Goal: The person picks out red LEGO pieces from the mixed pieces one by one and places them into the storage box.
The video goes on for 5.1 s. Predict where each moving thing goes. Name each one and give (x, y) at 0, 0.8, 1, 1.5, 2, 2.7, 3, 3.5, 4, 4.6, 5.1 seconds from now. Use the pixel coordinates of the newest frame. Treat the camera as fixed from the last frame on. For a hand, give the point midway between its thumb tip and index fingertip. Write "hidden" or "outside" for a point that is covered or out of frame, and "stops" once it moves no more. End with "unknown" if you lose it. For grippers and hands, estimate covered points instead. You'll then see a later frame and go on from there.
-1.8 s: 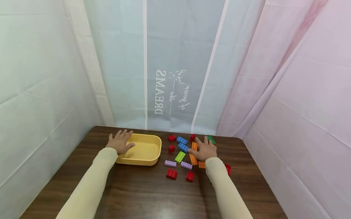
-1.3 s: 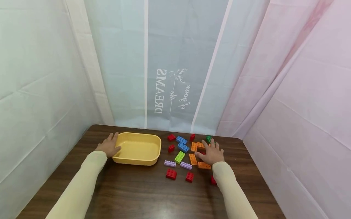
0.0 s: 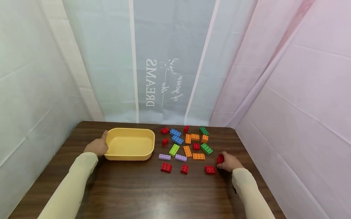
red rectangular LEGO brick: (220, 159) (220, 154) (218, 151) (214, 147) (211, 144) (206, 140) (203, 139) (198, 136) (192, 134) (180, 134) (169, 134)
right hand: (223, 162) (222, 156) (220, 153) (216, 149) (212, 145) (207, 142) (204, 140) (199, 137) (192, 137) (180, 136) (169, 135)

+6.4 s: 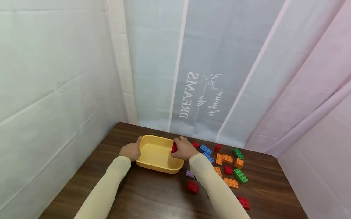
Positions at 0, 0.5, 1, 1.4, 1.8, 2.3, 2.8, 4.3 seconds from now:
red rectangular LEGO brick: (174, 147) (167, 149) (158, 149) (154, 150) (149, 153) (145, 154) stops
right hand: (174, 149) (167, 150) (158, 151) (154, 152) (149, 155) (146, 157) (144, 156) (162, 147)

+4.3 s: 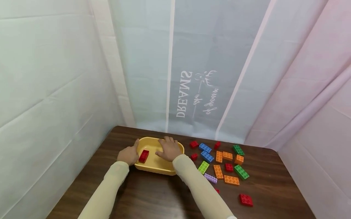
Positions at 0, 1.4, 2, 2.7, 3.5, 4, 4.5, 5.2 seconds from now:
red square LEGO brick: (194, 144) (194, 144) (192, 145) (192, 146) (193, 140) (189, 138) (180, 137) (166, 138)
right hand: (159, 147) (196, 142) (196, 147) (194, 148) (196, 142) (192, 140) (182, 139) (168, 141)

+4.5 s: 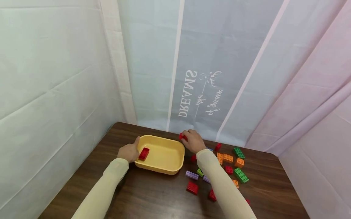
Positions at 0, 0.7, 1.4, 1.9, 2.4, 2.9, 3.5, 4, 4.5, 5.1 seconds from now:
red square LEGO brick: (182, 136) (168, 137) (161, 138) (154, 140) (153, 145) (154, 147) stops
right hand: (184, 139) (170, 140) (162, 141) (157, 142) (156, 147) (157, 150) (155, 150) (157, 145) (161, 140) (177, 138)

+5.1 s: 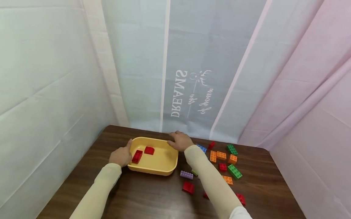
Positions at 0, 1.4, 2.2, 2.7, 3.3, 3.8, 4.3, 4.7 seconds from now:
narrow red LEGO brick: (212, 145) hidden (212, 147) (211, 145) (206, 143) (201, 142) (192, 140) (183, 140)
right hand: (170, 139) (207, 143) (213, 146) (213, 146) (207, 144) (201, 143) (192, 142) (182, 141)

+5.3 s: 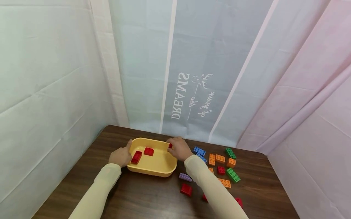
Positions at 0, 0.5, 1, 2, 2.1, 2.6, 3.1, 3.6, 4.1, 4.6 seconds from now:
narrow red LEGO brick: (170, 145) (163, 151) (158, 153) (157, 156) stops
right hand: (169, 148) (160, 152) (156, 154) (156, 152) (158, 150) (166, 147) (178, 147) (203, 152) (225, 163) (225, 167)

